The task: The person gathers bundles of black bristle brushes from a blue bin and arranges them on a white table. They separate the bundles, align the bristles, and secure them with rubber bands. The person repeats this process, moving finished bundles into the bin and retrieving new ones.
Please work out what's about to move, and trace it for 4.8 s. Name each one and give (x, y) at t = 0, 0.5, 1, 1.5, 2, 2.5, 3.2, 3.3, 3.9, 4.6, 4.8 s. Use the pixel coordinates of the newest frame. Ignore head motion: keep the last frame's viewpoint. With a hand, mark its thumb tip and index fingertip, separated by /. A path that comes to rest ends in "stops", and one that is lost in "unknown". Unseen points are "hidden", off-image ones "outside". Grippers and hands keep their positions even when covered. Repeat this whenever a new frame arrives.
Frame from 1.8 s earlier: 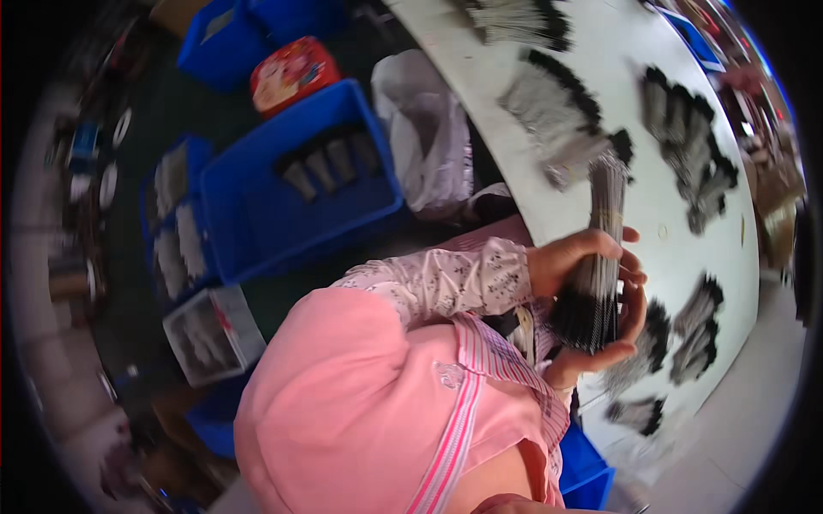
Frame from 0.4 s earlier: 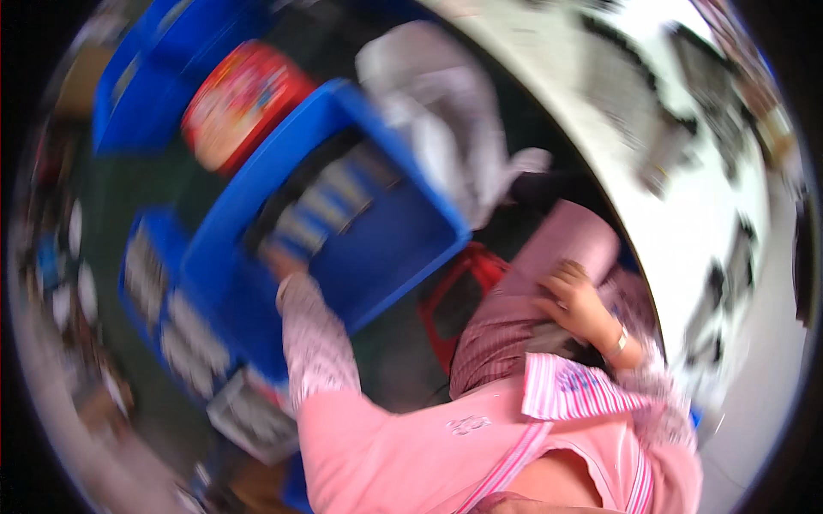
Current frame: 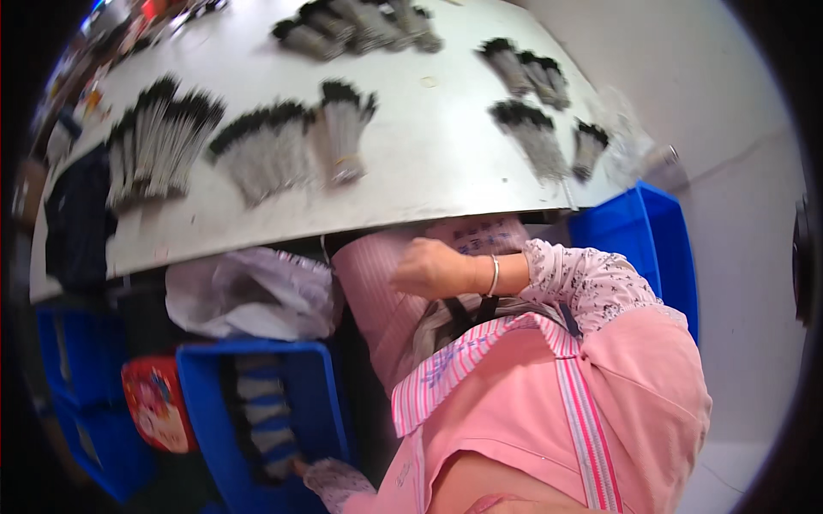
banded bundle of black bristle brushes: (276, 469) (269, 441) (278, 453) (288, 464) stops
banded bundle of black bristle brushes: (588, 149) (589, 149) (594, 117) (458, 127) (425, 176) (437, 175) (448, 175) stops
left hand: (248, 434)/(241, 439) (243, 407)/(240, 414) (217, 413)/(213, 416) (399, 192)/(383, 180) (453, 211)/(428, 183) (443, 198)/(429, 186) (442, 195)/(428, 183) (441, 195)/(427, 183) (433, 189)/(420, 179) stops
right hand: (403, 289)/(404, 279) (573, 147)/(596, 154) (583, 132)/(577, 133) (492, 164)/(440, 171) (449, 193)/(440, 166) (449, 161)/(442, 176) (444, 160)/(432, 166) (446, 160)/(433, 166) (450, 158)/(435, 168) (445, 167)/(438, 163) (445, 168)/(439, 163)

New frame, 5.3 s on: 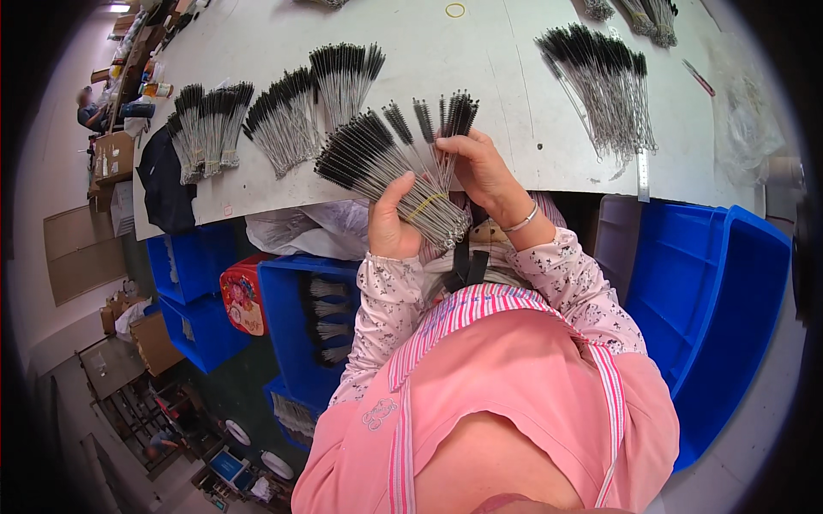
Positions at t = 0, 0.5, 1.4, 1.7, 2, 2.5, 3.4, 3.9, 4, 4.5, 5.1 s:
left hand: (412, 178)/(406, 158) (424, 175)/(414, 155) (423, 178)/(412, 155) (425, 179)/(414, 156) (432, 180)/(417, 155) (426, 177)/(413, 154) (427, 176)/(417, 152) (413, 174)/(405, 154) (413, 174)/(405, 154) (414, 173)/(410, 155) (421, 172)/(412, 149)
right hand: (441, 139)/(434, 133) (453, 126)/(444, 134) (423, 157)/(423, 142) (430, 145)/(425, 134) (433, 143)/(431, 138) (428, 143)/(427, 139) (433, 143)/(429, 136) (443, 134)/(434, 132) (444, 134)/(434, 133) (443, 137)/(436, 134) (435, 145)/(430, 132)

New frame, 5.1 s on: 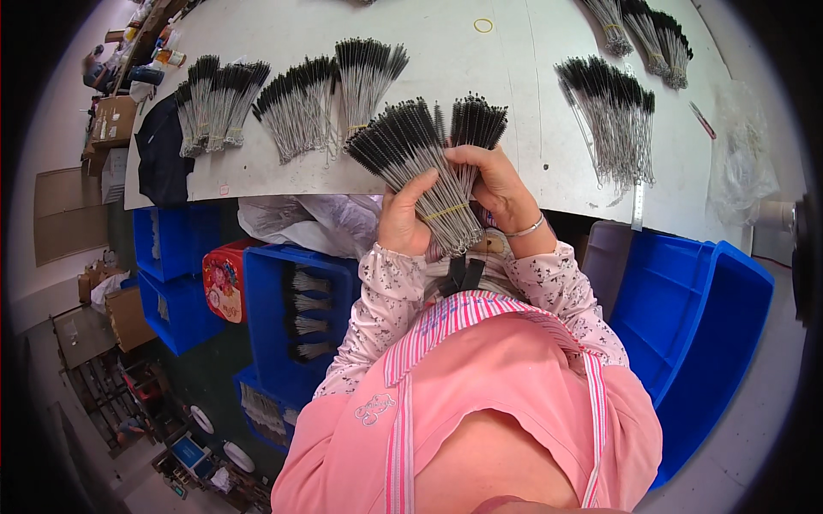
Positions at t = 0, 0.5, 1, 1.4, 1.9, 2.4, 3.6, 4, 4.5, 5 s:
banded bundle of black bristle brushes: (431, 171) (429, 170) (435, 171) (439, 172) (438, 173) (439, 173) (439, 176) (442, 173) (445, 171) (453, 165)
right hand: (450, 151)/(446, 139) (449, 150)/(445, 138) (458, 148)/(448, 139) (462, 149)/(451, 143) (464, 150)/(451, 147) (465, 146)/(454, 145) (471, 142)/(457, 149) (476, 140)/(463, 139) (481, 141)/(465, 141) (490, 135)/(474, 135)

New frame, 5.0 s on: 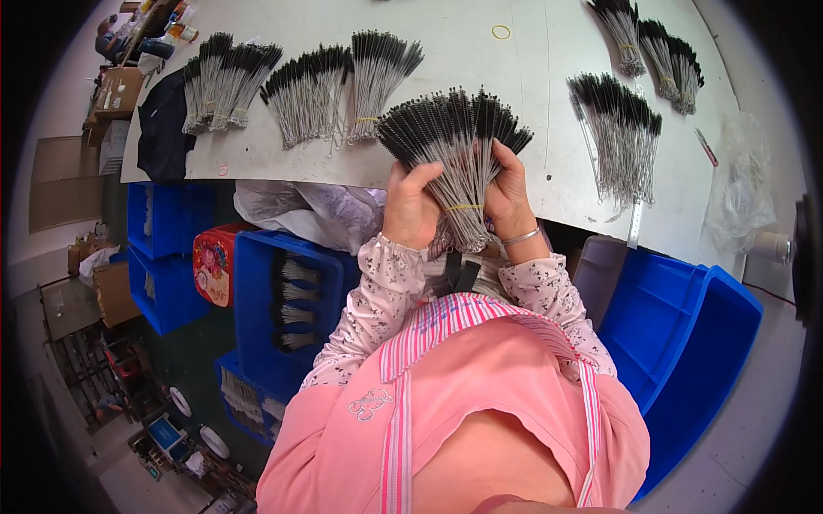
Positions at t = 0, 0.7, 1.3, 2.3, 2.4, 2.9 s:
banded bundle of black bristle brushes: (458, 167) (470, 160) (437, 156) (429, 160) stops
left hand: (436, 162)/(436, 137) (460, 160)/(445, 139) (463, 184)/(465, 158) (437, 173)/(444, 156) stops
right hand: (497, 141)/(481, 139) (507, 140)/(491, 133) (506, 167)/(489, 141) (471, 143)/(469, 140) (473, 141)/(471, 139) (466, 138)/(460, 130)

